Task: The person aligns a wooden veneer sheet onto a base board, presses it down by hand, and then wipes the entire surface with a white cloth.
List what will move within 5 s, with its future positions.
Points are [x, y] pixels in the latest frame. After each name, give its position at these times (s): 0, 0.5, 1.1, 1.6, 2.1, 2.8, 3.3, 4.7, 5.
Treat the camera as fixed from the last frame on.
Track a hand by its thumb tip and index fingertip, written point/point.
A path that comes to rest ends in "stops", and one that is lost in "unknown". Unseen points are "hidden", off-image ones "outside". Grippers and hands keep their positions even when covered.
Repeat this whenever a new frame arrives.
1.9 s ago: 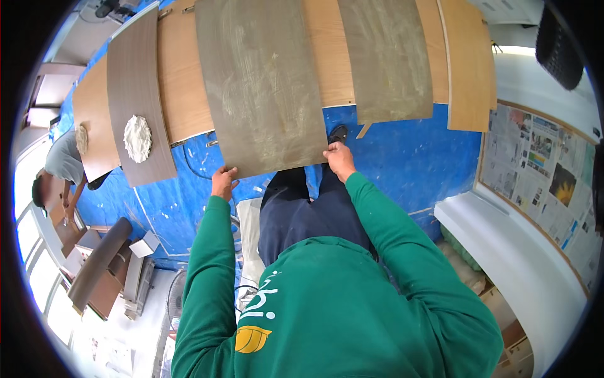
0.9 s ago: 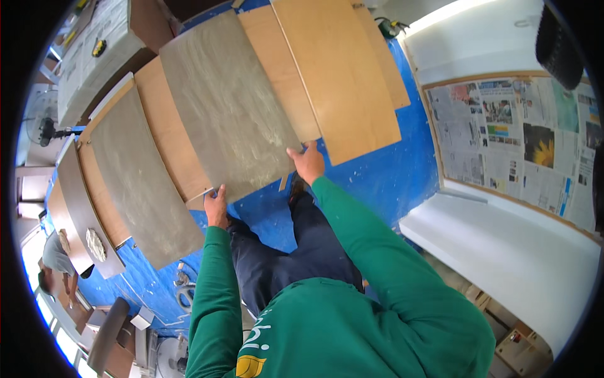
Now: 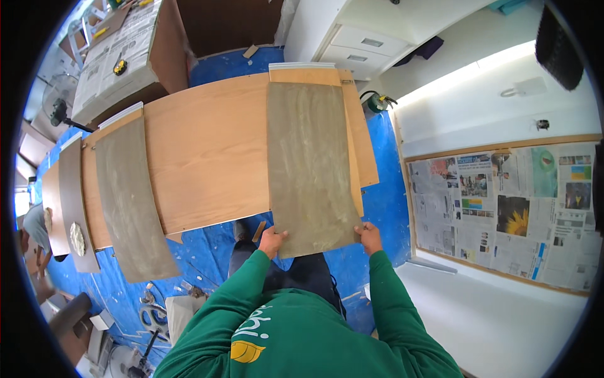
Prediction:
brown wood-grain veneer sheet: [127, 200] [127, 200] [127, 200] [127, 200] [127, 200] [127, 200] [127, 200] [137, 147] [133, 134]
glue-coated olive veneer sheet: [310, 163] [324, 150] [318, 162] [319, 157] [316, 157] [312, 145] [251, 173] [53, 251] [53, 251]
left hand: [287, 231]/[287, 225] [298, 216]/[295, 212] [289, 222]/[278, 212] [292, 234]/[289, 233] [288, 236]/[284, 233] [288, 233]/[285, 231] [231, 254]/[228, 252] [121, 300]/[109, 284] [150, 291]/[150, 273]
right hand: [354, 226]/[356, 226] [366, 208]/[366, 207] [355, 206]/[361, 206] [360, 211]/[361, 210] [357, 216]/[359, 215] [356, 219]/[357, 216] [310, 232]/[313, 228] [89, 115]/[93, 136] [132, 42]/[124, 62]

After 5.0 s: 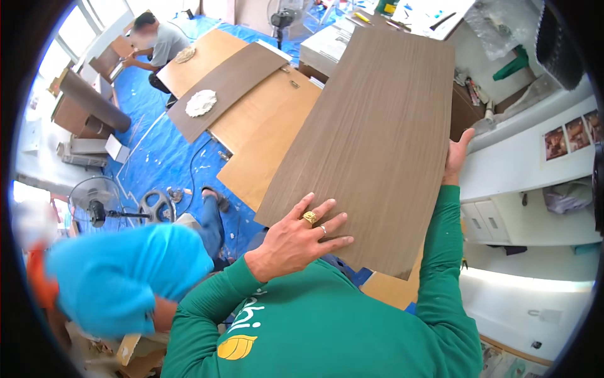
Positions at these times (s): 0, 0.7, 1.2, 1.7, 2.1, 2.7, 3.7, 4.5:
brown wood-grain veneer sheet: [373, 142] [406, 120] [366, 104] [302, 135] [291, 130] [273, 134] [298, 145] [299, 50]
left hand: [321, 244]/[351, 241] [324, 93]/[324, 89] [322, 0]/[326, 9] [239, 51]/[244, 58] [215, 76]/[225, 69] [204, 78]/[212, 80] [261, 64]/[267, 69] [200, 7]/[208, 8]
right hand: [452, 126]/[432, 119] [442, 152]/[442, 136] [456, 74]/[447, 73] [366, 127]/[363, 119] [333, 144]/[341, 127] [303, 162]/[323, 152] [338, 116]/[336, 114] [386, 82]/[355, 53]

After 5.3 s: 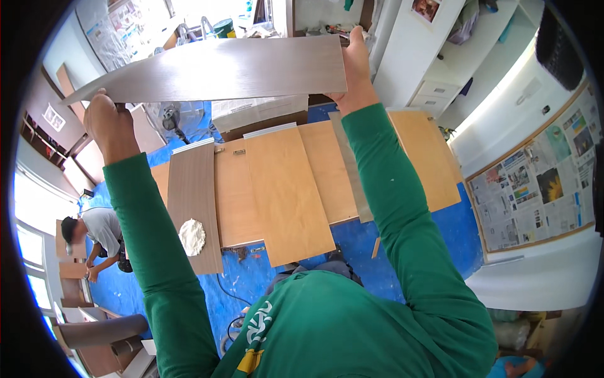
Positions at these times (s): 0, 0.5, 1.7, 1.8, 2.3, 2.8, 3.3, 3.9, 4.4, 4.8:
brown wood-grain veneer sheet: [217, 71] [224, 66] [264, 141] [270, 151] [297, 177] [265, 172] [235, 117] [198, 82] [226, 127] [265, 204]
left hand: [100, 91]/[103, 89] [112, 105]/[108, 102] [170, 201]/[161, 188] [184, 208]/[175, 195] [218, 212]/[211, 202] [168, 193]/[170, 187] [172, 146]/[162, 140] [100, 54]/[113, 63] [133, 82]/[138, 90] [192, 156]/[196, 160]
right hand: [358, 27]/[296, 28] [378, 54]/[318, 40] [399, 178]/[398, 170] [402, 183]/[398, 177] [402, 208]/[399, 201] [393, 204]/[388, 198] [353, 191]/[346, 185] [350, 104]/[357, 89] [290, 93]/[276, 83] [320, 160]/[309, 150]

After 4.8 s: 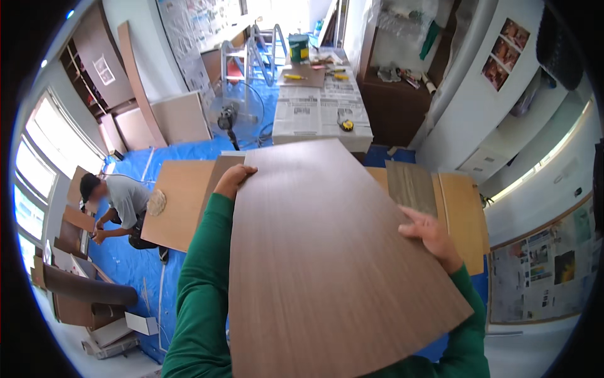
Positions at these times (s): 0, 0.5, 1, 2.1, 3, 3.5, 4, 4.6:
brown wood-grain veneer sheet: [321, 246] [327, 297] [325, 287] [334, 300] [332, 314] [333, 287] [326, 260] [325, 238]
left hand: [249, 169]/[251, 173] [281, 224]/[282, 228] [282, 227]/[283, 228] [286, 235]/[288, 241] [286, 228]/[284, 231] [293, 189]/[288, 187] [293, 180]/[291, 180] [293, 174]/[290, 174]
right hand: [400, 229]/[386, 212] [404, 268]/[394, 259] [403, 274]/[396, 261] [424, 289]/[412, 275] [369, 231]/[370, 228] [362, 196]/[369, 192] [356, 186]/[363, 183] [354, 179]/[360, 175]

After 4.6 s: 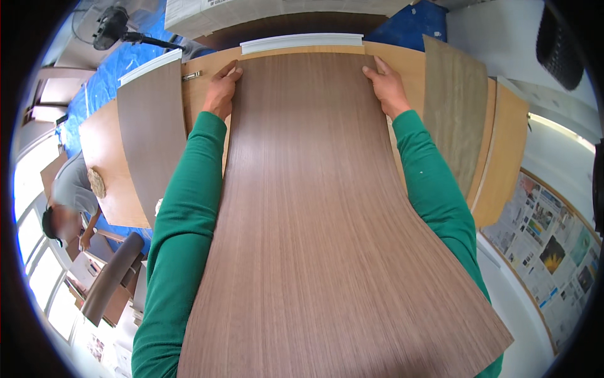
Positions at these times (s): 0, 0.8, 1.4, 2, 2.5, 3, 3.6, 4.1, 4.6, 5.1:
left hand: [241, 69]/[237, 64] [238, 66]/[235, 60] [240, 66]/[235, 61] [242, 64]/[235, 55] [242, 61]/[239, 55] [241, 58]/[236, 51] [244, 58]/[238, 58] [245, 56]/[244, 51] [256, 57]/[245, 52] [302, 76]/[294, 56]
right hand: [364, 68]/[376, 55] [359, 62]/[370, 51] [360, 61]/[371, 51] [362, 63]/[372, 53] [362, 62]/[373, 52] [363, 62]/[373, 51] [366, 59]/[371, 55] [367, 52]/[372, 58] stops

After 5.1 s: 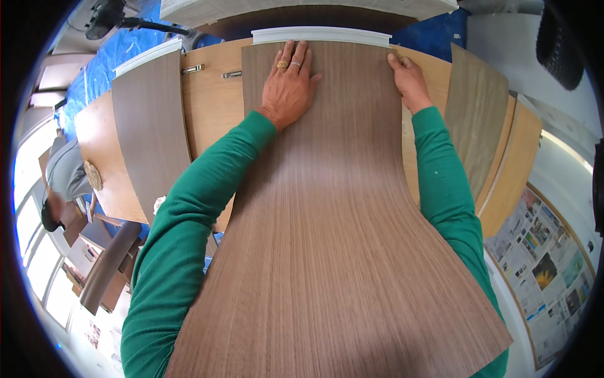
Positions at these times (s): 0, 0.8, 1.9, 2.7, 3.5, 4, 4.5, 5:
brown wood-grain veneer sheet: [323, 180] [326, 177] [326, 167] [321, 170] [311, 148] [322, 162] [319, 163] [317, 161]
left hand: [318, 74]/[310, 50] [325, 48]/[314, 37] [324, 44]/[314, 42] [321, 62]/[317, 29] [325, 86]/[305, 47] [306, 126]/[302, 100] stops
right hand: [391, 53]/[393, 60] [391, 54]/[393, 61] [386, 53]/[404, 58] [337, 104]/[346, 74] [330, 111]/[354, 77] [319, 109]/[338, 73] [321, 137]/[336, 101] [323, 128]/[344, 94]

